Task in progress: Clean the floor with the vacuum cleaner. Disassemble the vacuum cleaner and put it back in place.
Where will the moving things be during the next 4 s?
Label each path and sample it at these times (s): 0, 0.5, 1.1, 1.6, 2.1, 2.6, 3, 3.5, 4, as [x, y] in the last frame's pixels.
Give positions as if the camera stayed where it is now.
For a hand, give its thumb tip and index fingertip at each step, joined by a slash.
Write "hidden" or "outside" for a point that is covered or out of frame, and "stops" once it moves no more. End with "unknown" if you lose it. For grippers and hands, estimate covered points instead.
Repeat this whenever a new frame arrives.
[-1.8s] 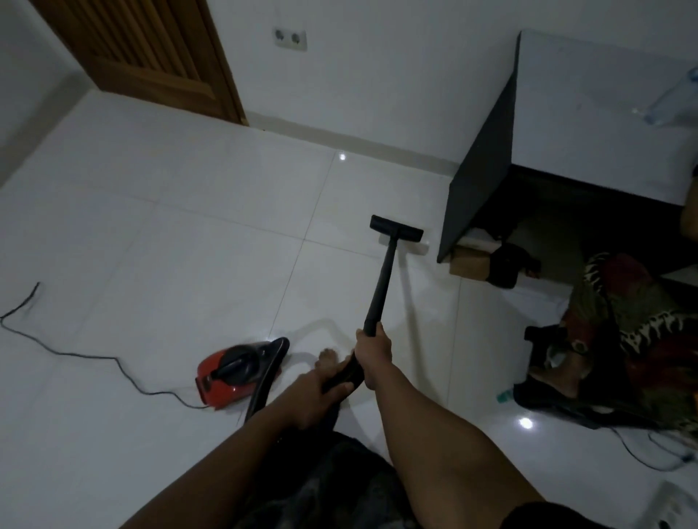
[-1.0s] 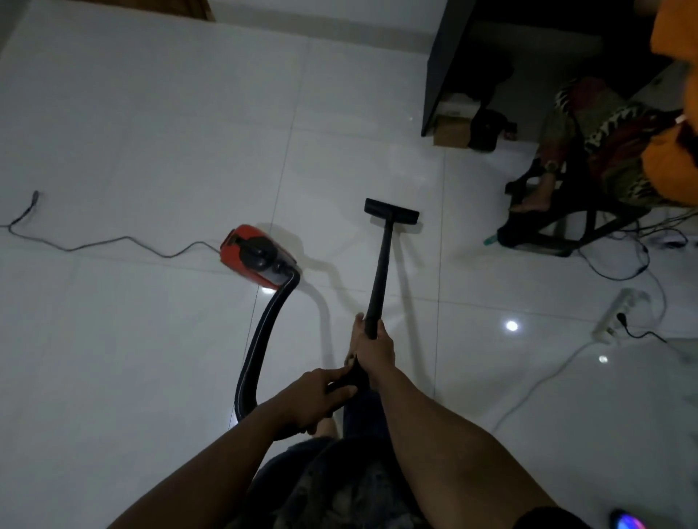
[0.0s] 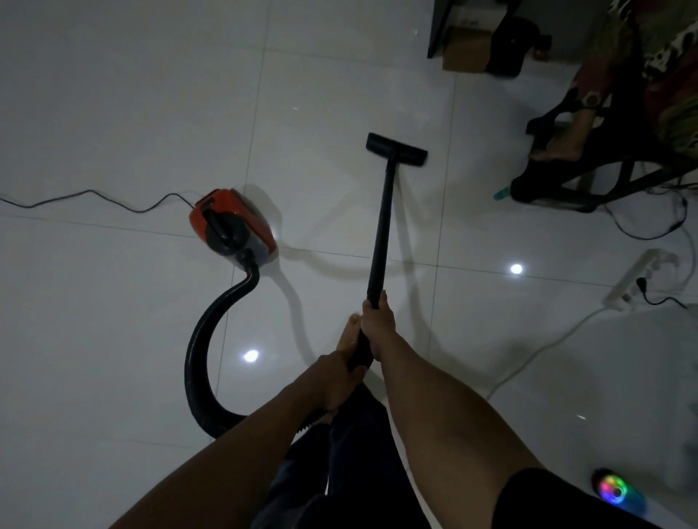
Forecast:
black vacuum wand with floor nozzle and hose: [381, 249] [409, 157] outside outside outside outside outside outside outside
left hand: [364, 362]/[361, 329] [410, 248]/[407, 238] [383, 56]/[384, 64] outside outside outside outside outside outside
right hand: [367, 302]/[383, 290] [397, 215]/[411, 206] [383, 57]/[395, 61] outside outside outside outside outside outside

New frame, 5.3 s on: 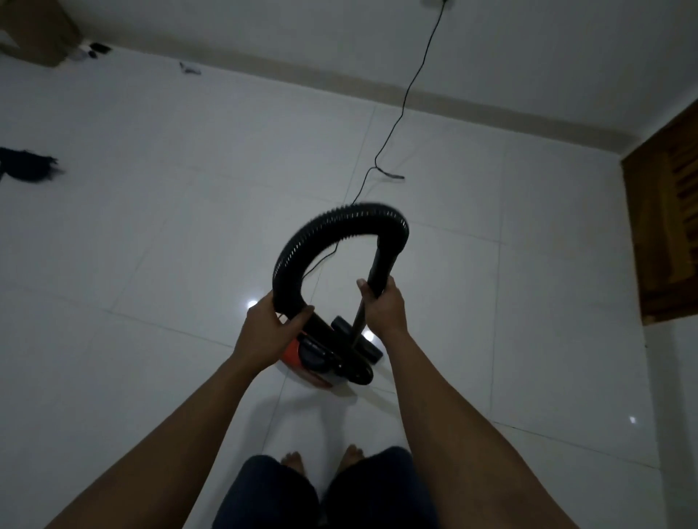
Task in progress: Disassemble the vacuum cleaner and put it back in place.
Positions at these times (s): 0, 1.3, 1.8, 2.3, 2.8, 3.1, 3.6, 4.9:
red and black vacuum cleaner body: [316, 357] [313, 348] [312, 349] [312, 348] [313, 347] [314, 348] [308, 345] [316, 351]
black vacuum wand with floor nozzle and hose: [377, 278] [382, 265] [385, 262] [387, 268] [388, 269] [387, 271] [407, 272] [375, 266]
left hand: [310, 309]/[302, 299] [324, 346]/[321, 334] [322, 345]/[322, 337] [323, 339]/[318, 332] [321, 341]/[300, 308] [324, 340]/[306, 305] [310, 336]/[309, 324] [330, 327]/[334, 327]
right hand: [360, 279]/[370, 282] [357, 298]/[364, 297] [358, 297]/[366, 295] [360, 297]/[366, 295] [360, 298]/[365, 297] [361, 298]/[365, 300] [373, 296]/[380, 296] [352, 302]/[360, 302]

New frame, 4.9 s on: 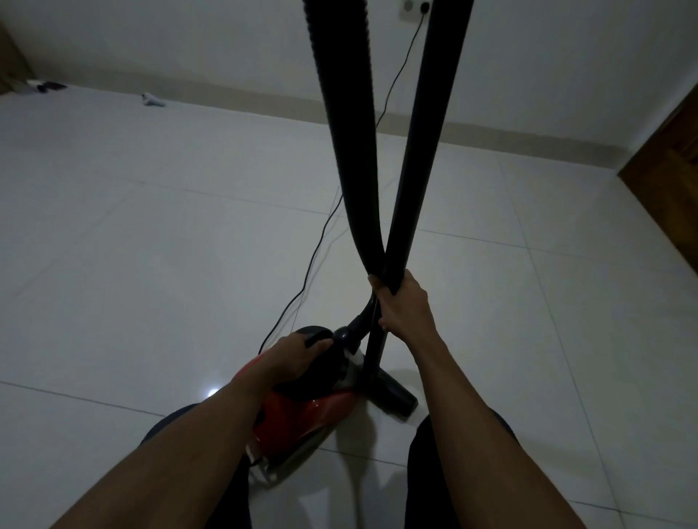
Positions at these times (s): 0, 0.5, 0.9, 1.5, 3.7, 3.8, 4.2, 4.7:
red and black vacuum cleaner body: [303, 398] [332, 316] outside outside hidden hidden [595, 157] [586, 158]
black vacuum wand with floor nozzle and hose: [409, 202] [529, 25] outside outside [679, 89] [676, 94] [690, 103] [675, 94]
left hand: [330, 339]/[337, 337] [391, 223]/[379, 249] outside outside unknown
right hand: [371, 275]/[383, 279] [486, 84]/[496, 109] outside outside [664, 98]/[669, 107] [663, 101]/[666, 112] [672, 106]/[668, 120] [671, 95]/[678, 108]

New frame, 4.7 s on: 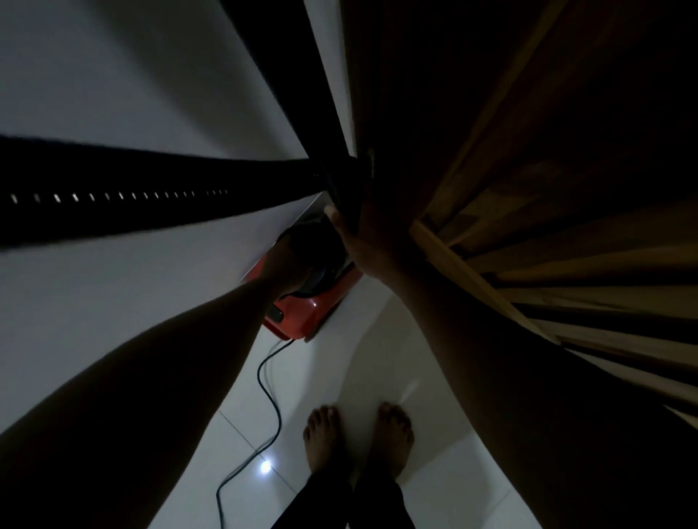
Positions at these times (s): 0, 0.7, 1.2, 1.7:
black vacuum wand with floor nozzle and hose: [327, 147] outside outside outside
left hand: [318, 374]/[313, 355] [265, 285]/[232, 234] unknown
right hand: [330, 203]/[365, 175] [347, 205]/[386, 163] unknown

